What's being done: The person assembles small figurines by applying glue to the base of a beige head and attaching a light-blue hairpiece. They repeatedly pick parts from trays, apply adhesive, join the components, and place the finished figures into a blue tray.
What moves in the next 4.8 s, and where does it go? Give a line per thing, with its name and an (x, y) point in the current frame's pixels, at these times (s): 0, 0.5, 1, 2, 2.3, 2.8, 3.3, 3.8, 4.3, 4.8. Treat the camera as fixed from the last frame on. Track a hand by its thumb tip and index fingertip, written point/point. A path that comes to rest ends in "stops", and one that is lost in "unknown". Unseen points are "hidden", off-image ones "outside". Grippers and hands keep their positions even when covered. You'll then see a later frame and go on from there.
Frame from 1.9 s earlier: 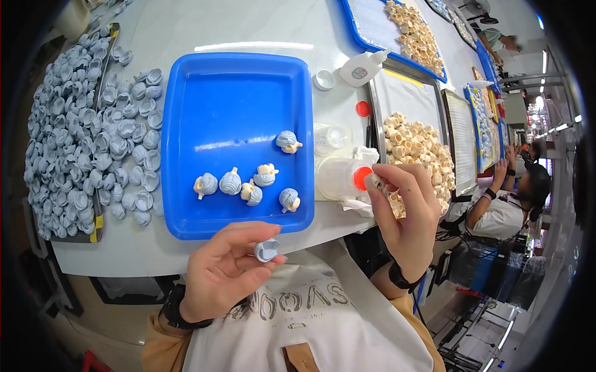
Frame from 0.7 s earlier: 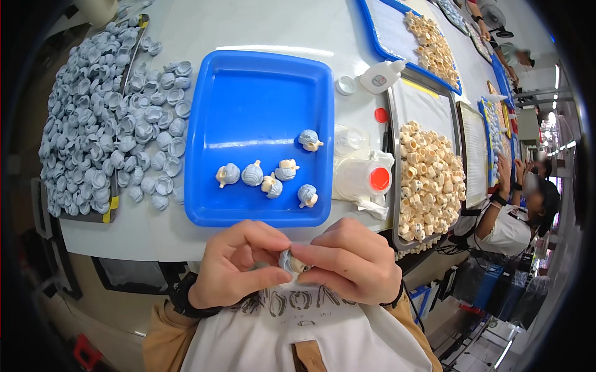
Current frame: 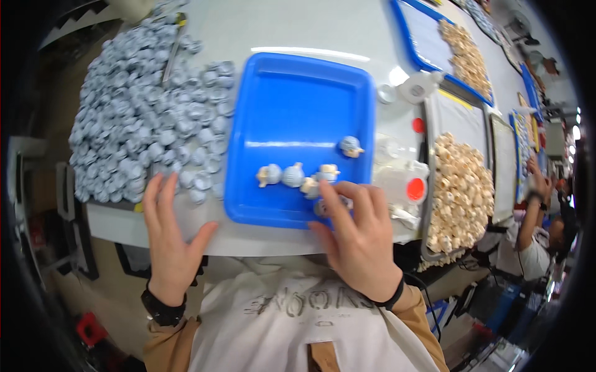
beige figurine head: hidden hidden hidden (374, 288) (381, 281) (378, 279) (449, 211) (422, 189) (425, 195) (417, 253)
light-blue hairpiece: hidden hidden hidden hidden hidden (131, 214) (247, 205) (288, 242) (304, 236) (325, 251)
left hand: (201, 223)/(169, 177) (192, 216)/(175, 170) (196, 204)/(179, 165) (205, 192)/(200, 176) (206, 188)/(198, 180) (113, 189)/(130, 201) (220, 183)/(264, 177) (264, 229)/(307, 232) (285, 234)/(316, 218) (319, 270)/(319, 232)
right hand: (321, 225)/(327, 187) (503, 169)/(501, 156) (489, 150)/(490, 142) (360, 294)/(374, 277) (366, 284)/(382, 264) (362, 286)/(372, 270) (438, 221)/(456, 203) (424, 196)/(429, 181) (426, 204)/(437, 194) (403, 258)/(425, 238)

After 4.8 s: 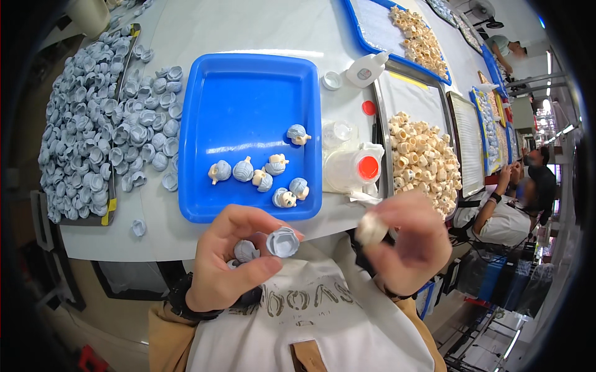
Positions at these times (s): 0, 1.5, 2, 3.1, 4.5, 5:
beige figurine head: (371, 229) (269, 263) hidden (233, 185) stops
light-blue hairpiece: (282, 242) (264, 266) hidden (234, 194) stops
beige figurine head: hidden hidden hidden (446, 136) (390, 187) (299, 264)
light-blue hairpiece: hidden hidden hidden (239, 259) (273, 252) (281, 264)
left hand: (277, 261)/(272, 222) (265, 273)/(257, 214) (108, 223)/(138, 254) (228, 276)/(244, 237) (271, 270)/(275, 226) (258, 255)/(284, 251)
right hand: (364, 240)/(382, 215) (276, 278)/(273, 257) (247, 218)/(250, 181) (447, 148)/(445, 127) (380, 200)/(400, 180) (308, 271)/(304, 264)

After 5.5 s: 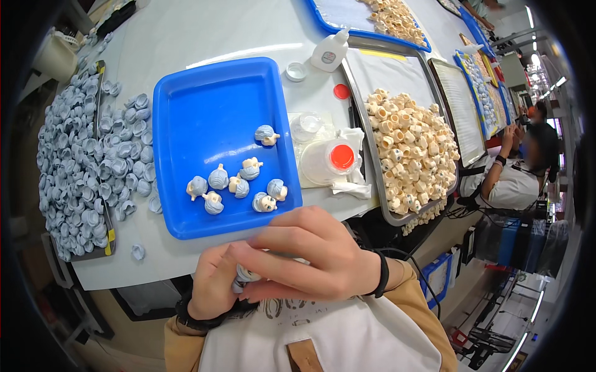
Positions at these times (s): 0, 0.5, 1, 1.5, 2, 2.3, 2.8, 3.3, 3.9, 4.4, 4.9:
beige figurine head: (250, 272) (225, 248) (236, 231) (242, 206) stops
light-blue hairpiece: (243, 274) (220, 251) (233, 238) (237, 201) stops
beige figurine head: hidden hidden hidden hidden hidden hidden hidden (347, 155) (310, 264) (263, 269) (273, 199)
light-blue hairpiece: hidden hidden hidden hidden hidden (258, 282) (241, 268) (240, 265) (261, 263) (257, 268) (267, 203)
light-blue hairpiece: hidden hidden hidden hidden hidden hidden hidden (224, 270) (226, 271) (231, 271) (191, 280)
left hand: (231, 246)/(265, 258) (205, 232)/(236, 262) (179, 263)/(185, 234) (179, 261)/(173, 234) (188, 264)/(231, 269) (240, 288)/(273, 283) (238, 276)/(265, 251) (243, 277)/(263, 252) (271, 282)/(261, 242) (269, 273)/(260, 235) (185, 279)/(188, 262)
right hand: (254, 289)/(245, 253) (231, 255)/(228, 231) (237, 249)/(249, 228) (267, 256)/(262, 200) (430, 112)/(436, 108) (390, 217)/(387, 197) (316, 268)/(299, 250) (352, 167)/(355, 150) (320, 268)/(324, 249) (271, 279)/(264, 246) (280, 219)/(272, 196)

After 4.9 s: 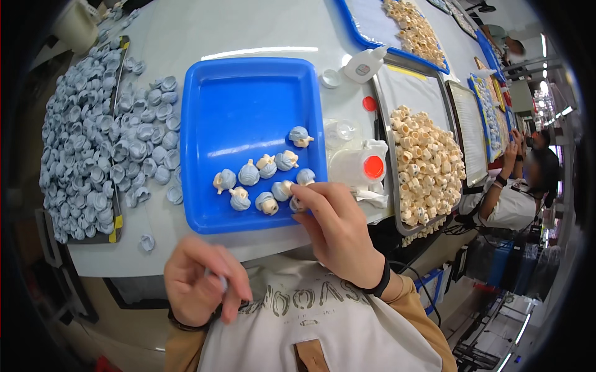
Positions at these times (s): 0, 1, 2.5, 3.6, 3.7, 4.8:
beige figurine head: hidden (460, 154) (380, 172) (290, 255) (291, 255) (306, 195)
light-blue hairpiece: (217, 280) (280, 268) (274, 252) (287, 261) (289, 261) (310, 202)
left hand: (212, 278)/(213, 261) (273, 280)/(290, 251) (266, 264)/(265, 228) (274, 244)/(278, 205) (276, 245)/(278, 204) (141, 255)/(133, 238)
right hand: (302, 222)/(299, 198) (448, 165)/(453, 154) (384, 180)/(389, 166) (298, 273)/(285, 238) (296, 271)/(285, 235) (308, 238)/(312, 199)

